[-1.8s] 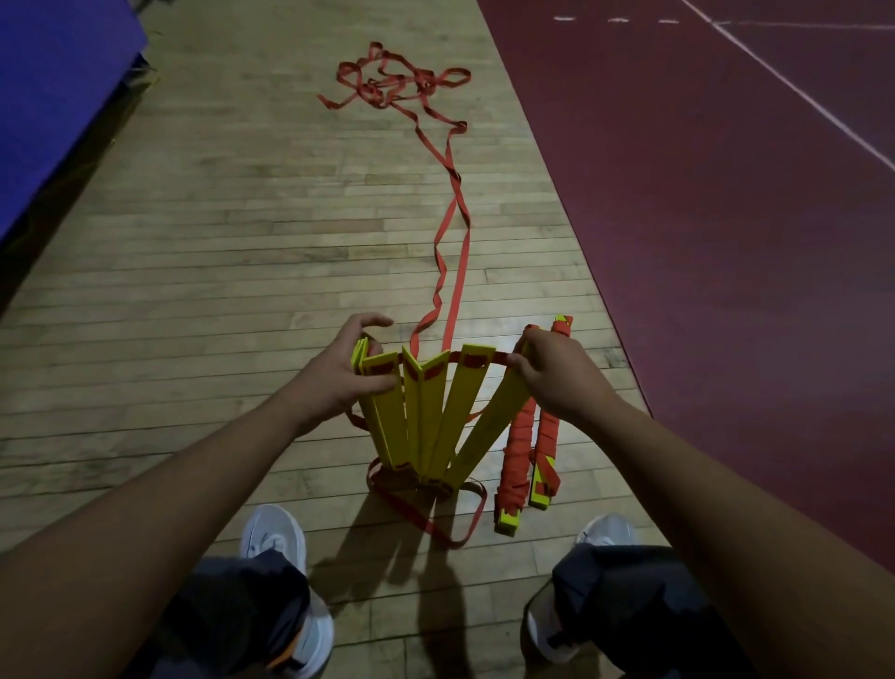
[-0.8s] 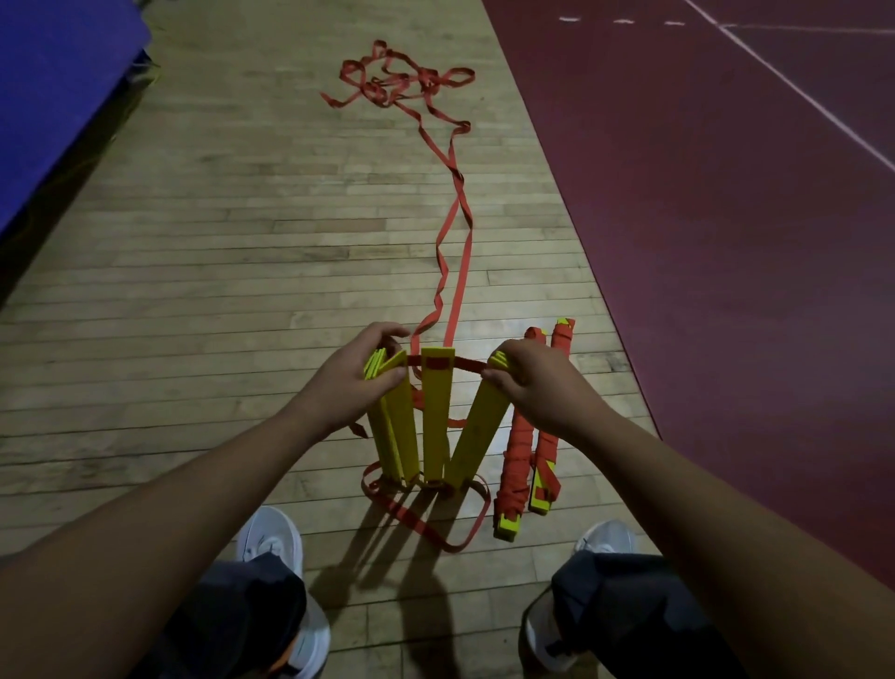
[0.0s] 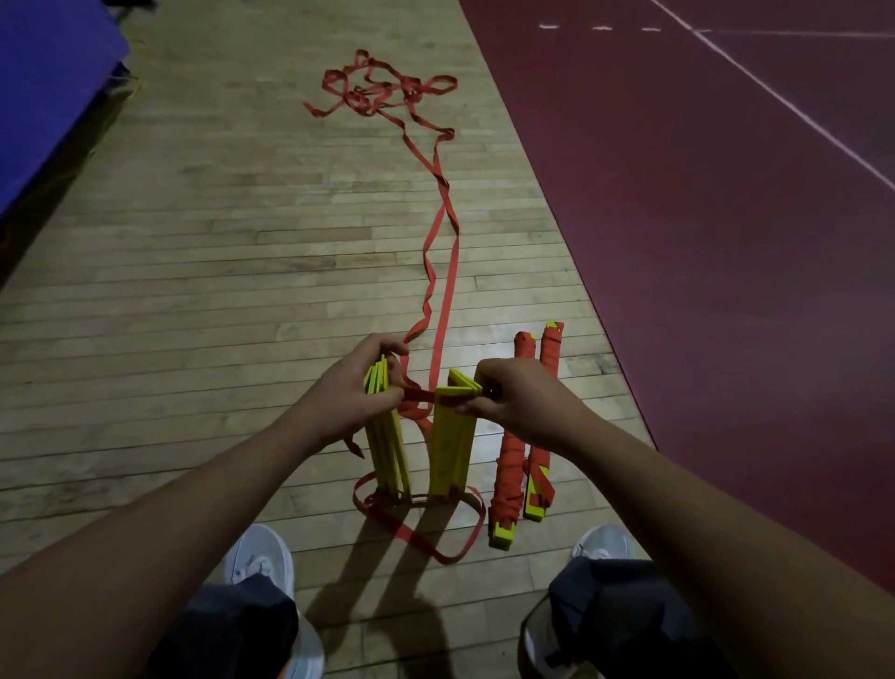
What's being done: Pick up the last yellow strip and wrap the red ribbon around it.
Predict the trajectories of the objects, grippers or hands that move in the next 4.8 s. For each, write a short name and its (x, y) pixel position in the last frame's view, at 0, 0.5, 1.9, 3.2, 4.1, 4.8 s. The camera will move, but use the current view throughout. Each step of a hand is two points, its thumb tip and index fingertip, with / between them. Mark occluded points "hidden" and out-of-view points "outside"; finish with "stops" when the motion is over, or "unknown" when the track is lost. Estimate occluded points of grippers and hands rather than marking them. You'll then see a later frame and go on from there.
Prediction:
bundle of yellow strips: (442, 437) (431, 432) (410, 434) (413, 379) (419, 392) (425, 394)
long red ribbon: (446, 203) (446, 203) (446, 203) (420, 201) (414, 196) (411, 198)
left hand: (405, 389)/(411, 352) (392, 374)/(415, 377) (427, 415)/(423, 366) (351, 283)/(344, 295) (346, 283)/(345, 256) (334, 260)/(321, 257)
right hand: (458, 404)/(475, 402) (473, 379)/(477, 387) (436, 394)/(433, 374) (396, 401)/(422, 363) (410, 407)/(397, 375) (408, 396)/(397, 350)

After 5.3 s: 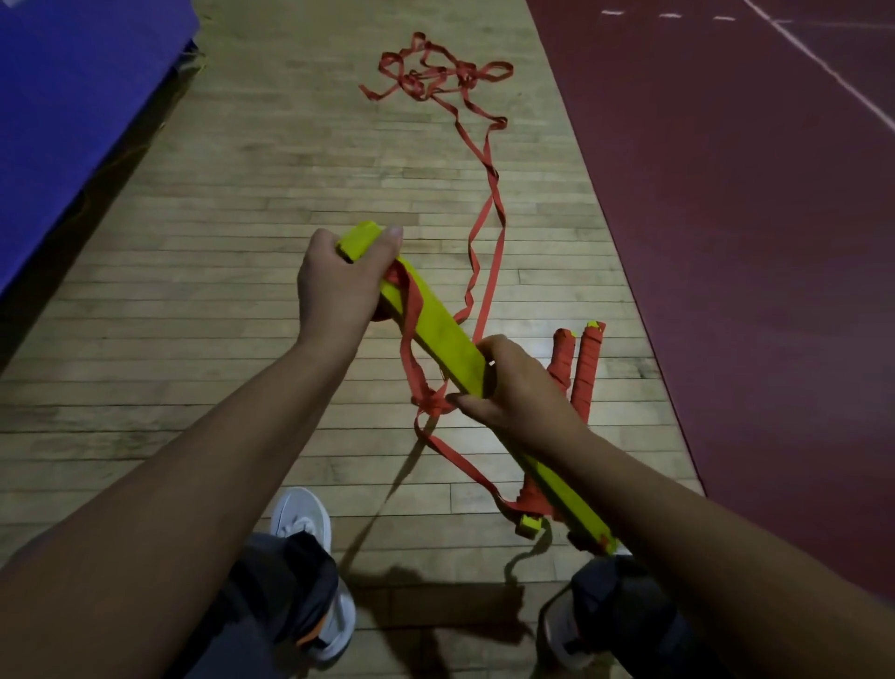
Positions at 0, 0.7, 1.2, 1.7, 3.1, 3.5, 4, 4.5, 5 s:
bundle of yellow strips: (468, 371) (486, 356) (521, 359) (519, 345) (498, 401) (529, 397) (542, 402) (520, 383) (501, 363)
long red ribbon: (495, 199) (447, 289) (488, 329) (491, 310) (476, 317) (470, 319) (464, 323) (463, 297) (435, 283)
left hand: (395, 223)/(367, 252) (420, 249)/(417, 265) (500, 405)/(494, 400) (490, 409)/(470, 364) (449, 363)/(441, 358) (406, 349)/(404, 342) (385, 336)/(386, 323) (342, 258)/(363, 232) (335, 231)/(352, 227)
right hand: (447, 399)/(471, 354) (475, 363)/(471, 351) (529, 301)/(524, 308) (549, 300)/(538, 311) (480, 386)/(495, 397) (504, 382)/(520, 398) (504, 388)/(526, 400) (512, 367)/(524, 380) (517, 357)/(519, 380)

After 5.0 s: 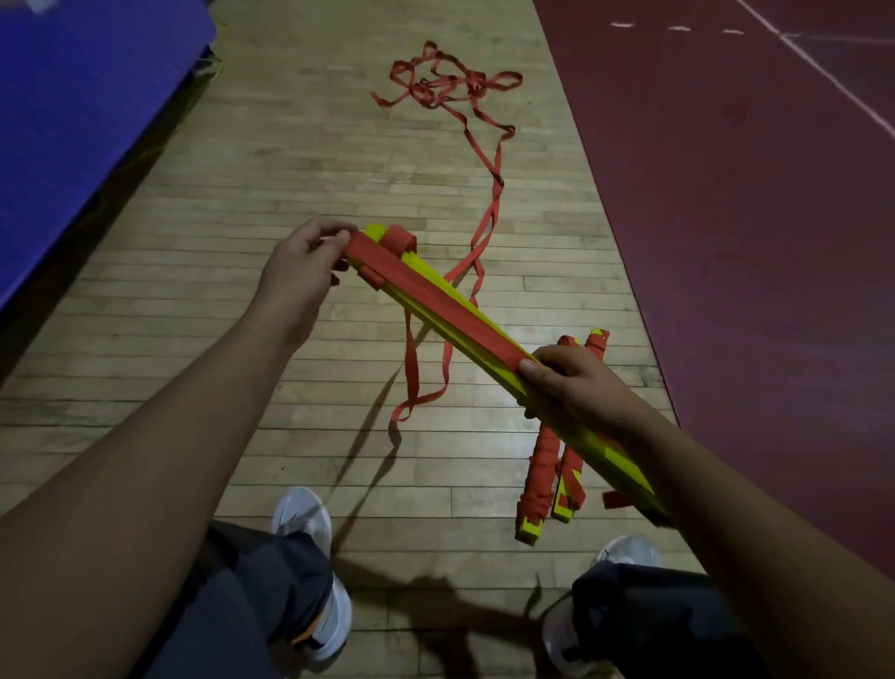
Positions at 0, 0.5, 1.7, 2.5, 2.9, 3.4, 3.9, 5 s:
bundle of yellow strips: (503, 367) (483, 352) (515, 390) (517, 377) (529, 390) (515, 385) (531, 390) (512, 361)
long red ribbon: (441, 287) (435, 254) (481, 252) (477, 259) (486, 269) (461, 256) (477, 251) (466, 216)
left hand: (345, 235)/(361, 231) (398, 192)/(423, 195) (473, 249)/(464, 303) (493, 274)/(477, 289) (519, 286)/(498, 298) (472, 255)/(474, 272) (478, 250)/(459, 303) (459, 237)/(459, 285)
right hand: (519, 362)/(521, 385) (500, 361)/(484, 383) (495, 327)/(483, 350) (478, 364)/(499, 364) (489, 362)/(499, 347) (487, 332)/(485, 352) (487, 328)/(512, 336) (507, 324)/(493, 332)

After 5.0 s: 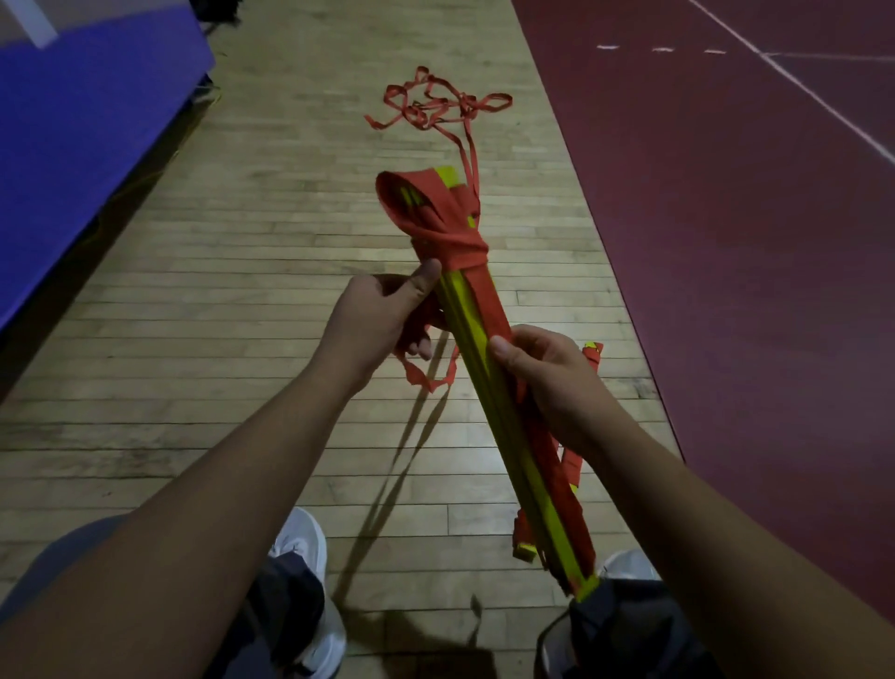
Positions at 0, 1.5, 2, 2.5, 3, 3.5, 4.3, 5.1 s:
bundle of yellow strips: (496, 378) (496, 363) (515, 356) (504, 350) (530, 352) (507, 353) (517, 343) (505, 346)
long red ribbon: (447, 238) (437, 223) (458, 227) (447, 221) (473, 211) (449, 216) (475, 206) (447, 209)
left hand: (440, 259)/(443, 305) (452, 238)/(461, 262) (471, 246)/(462, 284) (452, 238)/(458, 266) (479, 260)/(468, 294) (464, 250)/(461, 292) (473, 244)/(464, 292) (460, 248)/(467, 280)
right hand: (491, 342)/(478, 349) (483, 337)/(466, 350) (488, 332)/(490, 332) (483, 331)/(487, 349) (494, 326)/(530, 328) (475, 343)/(501, 313) (514, 310)/(510, 330) (478, 355)/(480, 350)

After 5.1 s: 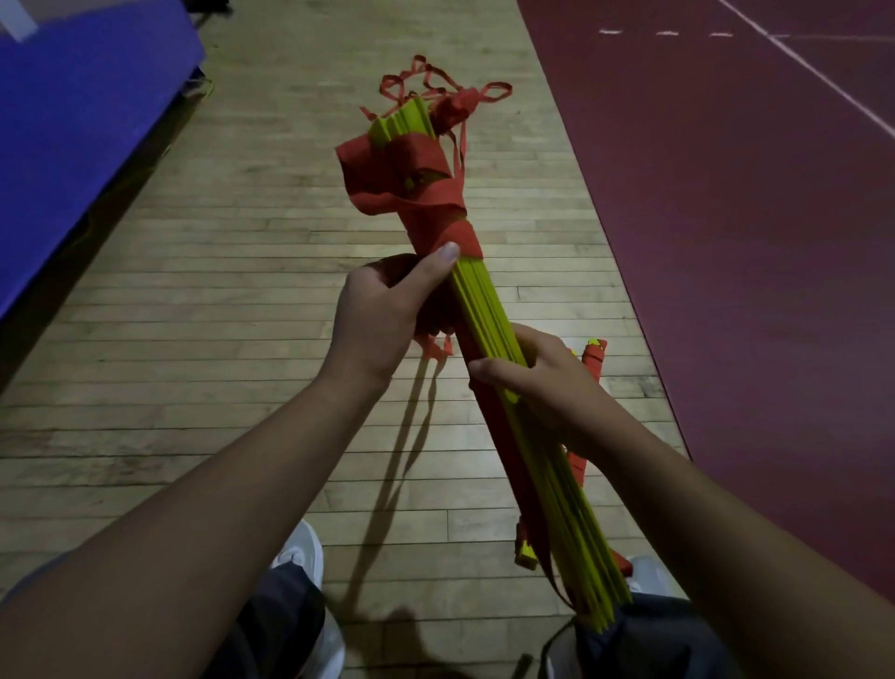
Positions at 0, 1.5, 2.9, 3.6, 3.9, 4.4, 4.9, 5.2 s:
bundle of yellow strips: (501, 357) (495, 351) (498, 340) (506, 354) (514, 359) (517, 367) (497, 352) (506, 366)
long red ribbon: (434, 207) (468, 222) (447, 186) (448, 212) (457, 220) (443, 232) (441, 242) (440, 245)
left hand: (449, 250)/(458, 285) (485, 273)/(462, 289) (427, 238)/(431, 290) (421, 262)/(425, 257) (424, 271)/(425, 281) (423, 282)/(434, 280) (464, 267)/(450, 260) (454, 270)/(456, 270)
right hand: (472, 367)/(474, 360) (470, 350)/(488, 337) (503, 328)/(492, 346) (499, 325)/(503, 345) (504, 324)/(509, 345) (493, 332)/(527, 345) (480, 381)/(494, 359) (472, 392)/(491, 371)

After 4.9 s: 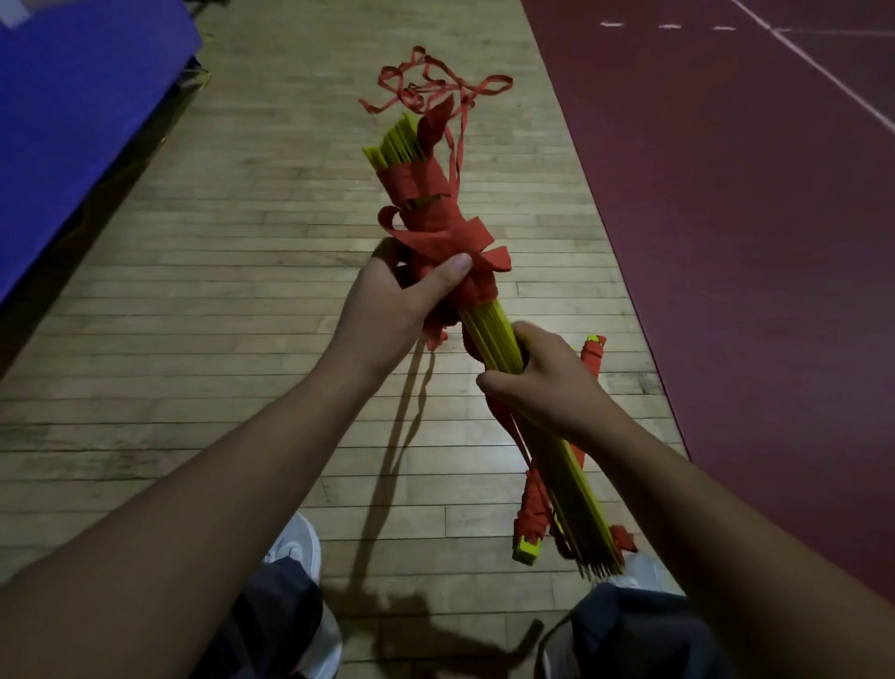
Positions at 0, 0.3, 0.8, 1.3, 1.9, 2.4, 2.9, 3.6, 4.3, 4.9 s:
bundle of yellow strips: (496, 347) (506, 362) (517, 356) (500, 345) (515, 369) (519, 347) (512, 367) (520, 339) (502, 347) (487, 339)
long red ribbon: (441, 235) (439, 238) (453, 235) (438, 246) (441, 226) (477, 222) (456, 228) (468, 211) (449, 239) (445, 203)
left hand: (463, 261)/(450, 253) (454, 264)/(456, 264) (446, 267)/(426, 310) (479, 260)/(456, 297) (452, 240)/(457, 276) (452, 271)/(452, 298) (489, 272)/(465, 288) (484, 267)/(457, 266) (498, 293)/(430, 249) (461, 256)/(415, 215)
right hand: (479, 377)/(494, 354) (471, 388)/(491, 367) (486, 344)/(500, 337) (480, 361)/(504, 319) (513, 306)/(488, 355) (511, 316)/(511, 334) (480, 332)/(507, 332) (513, 323)/(493, 333) (463, 367)/(512, 334) (490, 341)/(496, 332)

